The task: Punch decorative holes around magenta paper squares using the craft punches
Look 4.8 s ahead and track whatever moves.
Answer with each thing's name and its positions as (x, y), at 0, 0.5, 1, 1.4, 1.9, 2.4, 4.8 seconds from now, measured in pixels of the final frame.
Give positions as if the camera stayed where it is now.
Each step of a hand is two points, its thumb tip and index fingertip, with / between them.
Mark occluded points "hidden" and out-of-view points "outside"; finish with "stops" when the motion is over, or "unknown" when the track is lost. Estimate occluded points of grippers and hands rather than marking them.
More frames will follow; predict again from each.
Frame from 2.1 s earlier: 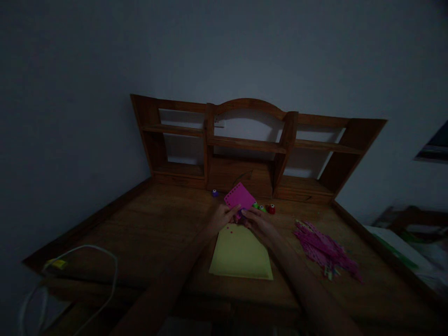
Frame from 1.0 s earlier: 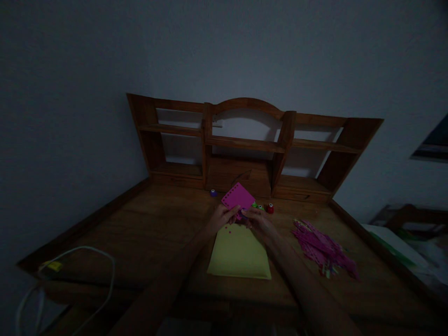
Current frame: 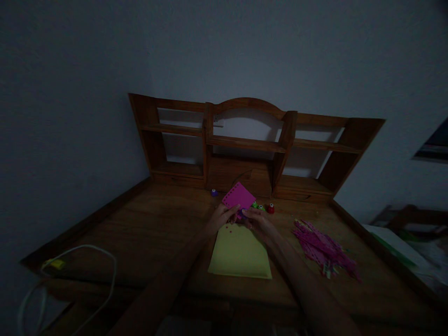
magenta paper square: (239, 198) (239, 198) (238, 199) (237, 195) (233, 192) stops
purple craft punch: (242, 215) (241, 215) (241, 215) (242, 213) (241, 213) (248, 206) (241, 217)
left hand: (239, 206)/(237, 219) (239, 207)/(236, 220) (239, 206)/(238, 217) (237, 203)/(235, 216) (233, 200)/(233, 211) stops
right hand: (244, 212)/(242, 215) (244, 212)/(243, 215) (243, 212)/(245, 217) (241, 214)/(242, 211) (239, 216)/(238, 214) (253, 201)/(245, 209) (244, 210)/(241, 215)

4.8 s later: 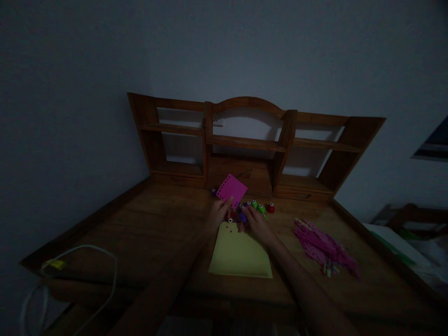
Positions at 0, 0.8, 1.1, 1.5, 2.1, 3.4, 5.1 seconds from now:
magenta paper square: (232, 190) (232, 190) (233, 190) (236, 191) (238, 194) (240, 198) (242, 196)
purple craft punch: (242, 217) (246, 209) (248, 207) (244, 208) (245, 210) (243, 215) (243, 213)
left hand: (233, 198)/(232, 211) (233, 199)/(232, 213) (234, 199)/(232, 212) (236, 200)/(233, 211) (239, 203)/(235, 211) (241, 208)/(237, 216) (240, 207)/(239, 214)

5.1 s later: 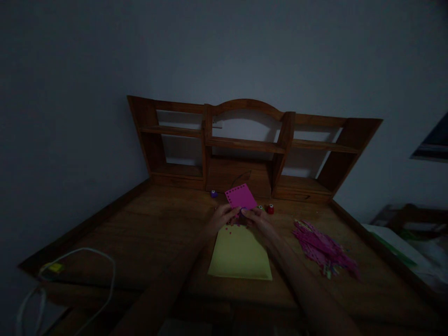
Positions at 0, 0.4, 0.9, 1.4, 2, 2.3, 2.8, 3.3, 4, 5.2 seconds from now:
magenta paper square: (241, 198) (237, 194) (233, 191) (232, 189) (228, 186) (218, 184) (215, 184) (216, 185) stops
purple craft punch: (242, 215) (241, 215) (240, 215) (248, 210) (251, 208) (255, 206) (253, 206) (247, 209) stops
left hand: (239, 209)/(238, 215) (236, 204)/(236, 212) (234, 202)/(233, 209) (234, 202)/(234, 206) (233, 200)/(231, 200) (225, 196)/(223, 202) stops
right hand: (244, 211)/(245, 216) (241, 215)/(240, 211) (244, 212)/(241, 210) (252, 208)/(246, 207) (251, 207)/(252, 206) (252, 206)/(256, 203) (249, 209)/(253, 204) (246, 212)/(248, 205) (247, 215)/(245, 206) (250, 214)/(248, 207)

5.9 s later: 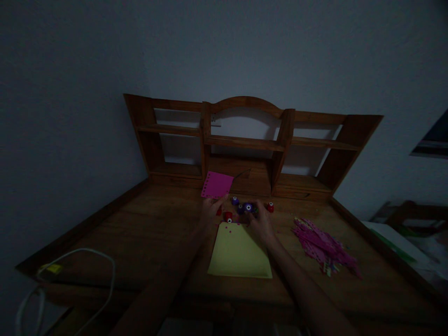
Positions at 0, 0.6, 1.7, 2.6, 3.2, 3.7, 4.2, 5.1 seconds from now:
magenta paper square: (217, 186) (218, 187) (223, 201) (214, 188) (215, 188) (217, 189) stops
purple craft punch: (249, 209) (247, 208) (247, 207) (246, 207) (245, 208) (246, 208) (245, 208) (240, 215)
left hand: (227, 196)/(222, 204) (228, 197)/(224, 205) (226, 202)/(228, 198) stops
right hand: (249, 212)/(248, 205) (248, 212)/(247, 204) (246, 211)/(247, 204) (246, 212)/(246, 205) (245, 213)/(246, 205) (246, 212)/(246, 205) (245, 212)/(246, 205) (241, 219)/(240, 211)

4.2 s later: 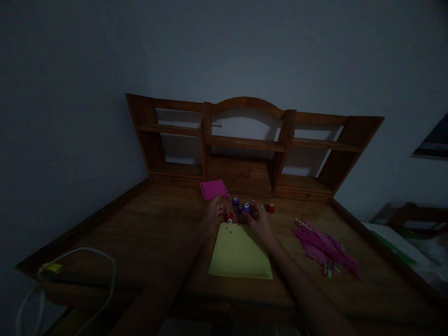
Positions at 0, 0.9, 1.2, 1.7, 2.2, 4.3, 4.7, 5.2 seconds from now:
magenta paper square: (218, 190) (219, 191) (220, 193) (224, 191) (219, 189) (212, 202) stops
purple craft punch: (246, 208) (240, 215) (239, 216) stops
right hand: (246, 213)/(246, 206) (241, 219)/(240, 211) (240, 220)/(239, 213) (240, 220)/(238, 213) stops

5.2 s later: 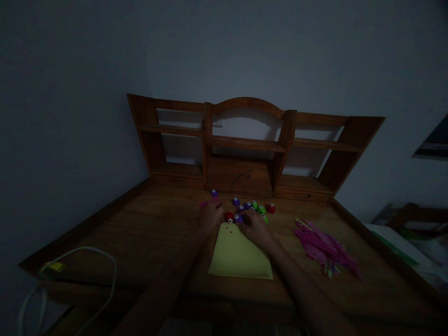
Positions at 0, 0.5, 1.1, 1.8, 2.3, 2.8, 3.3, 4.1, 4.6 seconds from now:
magenta paper square: (211, 204) (209, 200) (215, 192) (234, 207) (238, 206) (238, 206) (253, 202) (243, 197) (243, 196)
left hand: (224, 204)/(225, 209) (220, 204)/(221, 201) (211, 191)/(213, 187) (231, 199)/(232, 199) (235, 201)/(235, 201) (235, 200)/(235, 201) (227, 195)/(227, 196) (235, 204)/(233, 204) (235, 202)/(233, 203)
right hand: (240, 223)/(237, 216) (240, 223)/(238, 215) (241, 223)/(238, 214) (244, 212)/(246, 205) (244, 211)/(242, 207) (246, 208)/(243, 208) (251, 205)/(250, 204) (251, 206)/(254, 194) (250, 206)/(250, 205)

